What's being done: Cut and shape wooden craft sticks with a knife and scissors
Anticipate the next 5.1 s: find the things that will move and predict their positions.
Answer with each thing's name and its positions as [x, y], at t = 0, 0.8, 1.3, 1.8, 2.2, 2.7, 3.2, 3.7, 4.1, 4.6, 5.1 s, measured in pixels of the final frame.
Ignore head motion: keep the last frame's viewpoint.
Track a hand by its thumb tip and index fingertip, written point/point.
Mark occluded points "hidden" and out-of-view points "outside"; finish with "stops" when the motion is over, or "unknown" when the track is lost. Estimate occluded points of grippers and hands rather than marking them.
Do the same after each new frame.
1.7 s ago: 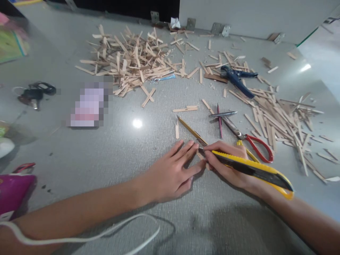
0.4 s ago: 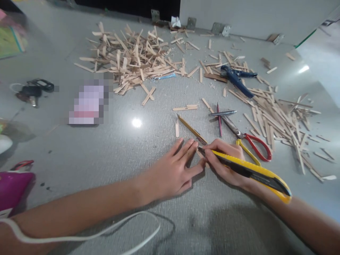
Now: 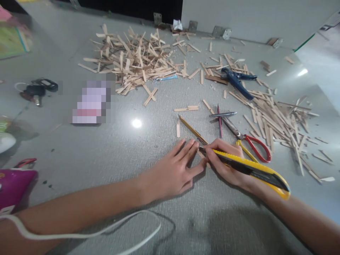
large yellow and black utility knife: [248, 168] [246, 172] [246, 179] [247, 168] [247, 168] [244, 173] [246, 176] [248, 165] [247, 165] [247, 164] [247, 169]
left hand: [194, 179]/[207, 160] [195, 179]/[209, 158] [194, 176]/[206, 157] [195, 179]/[207, 160] [195, 178]/[205, 160] [194, 178]/[207, 157] [193, 175]/[205, 157] [191, 177]/[207, 156] [193, 177]/[209, 155] stops
right hand: [205, 149]/[207, 157] [204, 151]/[205, 157] [206, 153]/[211, 164] [206, 148]/[208, 156] [204, 149]/[207, 157] [204, 151]/[208, 159] [207, 152]/[215, 164] [205, 150]/[208, 158] stops

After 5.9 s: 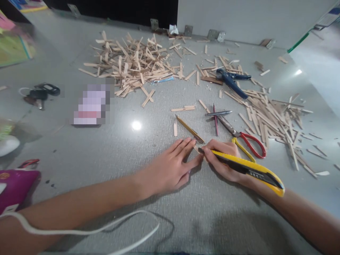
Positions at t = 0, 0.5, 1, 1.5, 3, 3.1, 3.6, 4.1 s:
large yellow and black utility knife: [246, 168] [243, 160] [242, 160] [240, 159] [239, 171] [239, 172] [242, 173] [240, 161]
right hand: [203, 151]/[209, 160] [201, 146]/[206, 154] [201, 146]/[204, 153] [201, 146]/[204, 153] [203, 151]/[209, 160] [203, 151]/[209, 161] [204, 152]/[209, 161] [202, 148]/[205, 156]

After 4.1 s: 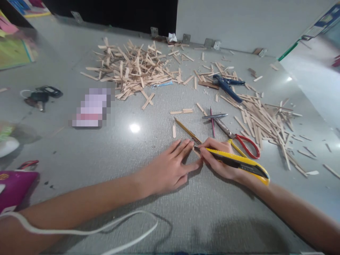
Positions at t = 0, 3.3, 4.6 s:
large yellow and black utility knife: [235, 161] [256, 152] [256, 152]
slim gold craft knife: [188, 131] [188, 131] [208, 145]
wooden craft stick: [197, 152] hidden [180, 133]
left hand: [188, 174]/[203, 160] [178, 156]/[183, 143] [172, 138]/[171, 146]
right hand: [199, 149]/[203, 156] [169, 149]/[163, 149] [214, 150]/[210, 152]

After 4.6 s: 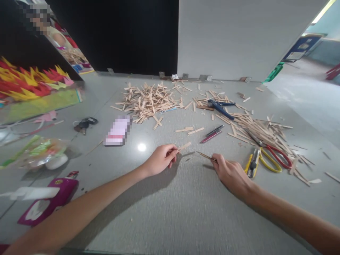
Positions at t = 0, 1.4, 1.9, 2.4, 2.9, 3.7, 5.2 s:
slim gold craft knife: [209, 157] [194, 157] [194, 157] [194, 159] [192, 158] [187, 158] [186, 155]
wooden craft stick: [184, 147] [186, 156] [187, 156] [188, 158] [186, 158] [183, 156] [184, 153]
left hand: [178, 151]/[177, 159] [178, 156]/[176, 165] [176, 156]/[173, 165] [178, 157]/[173, 166] [179, 156]/[173, 166] [177, 156]/[173, 164] [176, 156]/[176, 163]
right hand: [214, 161]/[211, 163] [203, 161]/[194, 157] [206, 160]/[195, 157] [207, 160]/[200, 163] [204, 160]/[199, 164] [200, 154]/[199, 161] [198, 152]/[195, 155]

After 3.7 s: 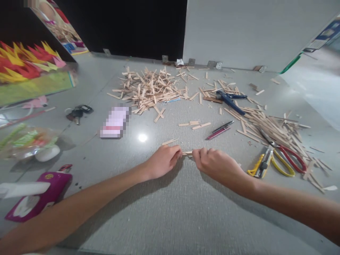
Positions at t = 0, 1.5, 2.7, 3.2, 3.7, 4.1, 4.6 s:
right hand: [205, 151]/[203, 159] [203, 149]/[199, 152] [210, 151]/[206, 156] [207, 150]/[206, 157] [207, 151]/[205, 157] [209, 151]/[205, 156] [206, 149]/[203, 154]

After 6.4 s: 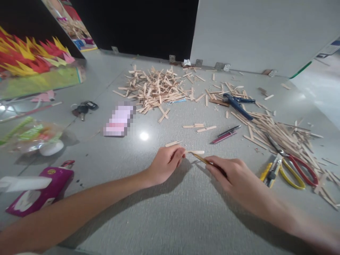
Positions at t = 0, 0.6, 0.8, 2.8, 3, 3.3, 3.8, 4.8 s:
slim gold craft knife: [208, 163] [206, 165] [206, 165] hidden [197, 166] [206, 168] [199, 165] [196, 164]
wooden craft stick: [195, 152] [189, 148] [190, 148] [199, 158] [197, 149] [200, 157] [197, 150] [197, 151]
left hand: [186, 146]/[183, 160] [198, 159]/[198, 173] [199, 160]/[198, 173] [178, 163]/[186, 168] [180, 161]/[184, 168] [179, 163]/[185, 168] [178, 161]/[184, 166] [177, 161]/[183, 166]
right hand: [207, 163]/[206, 175] [204, 166]/[199, 179] [203, 167]/[196, 178] unknown

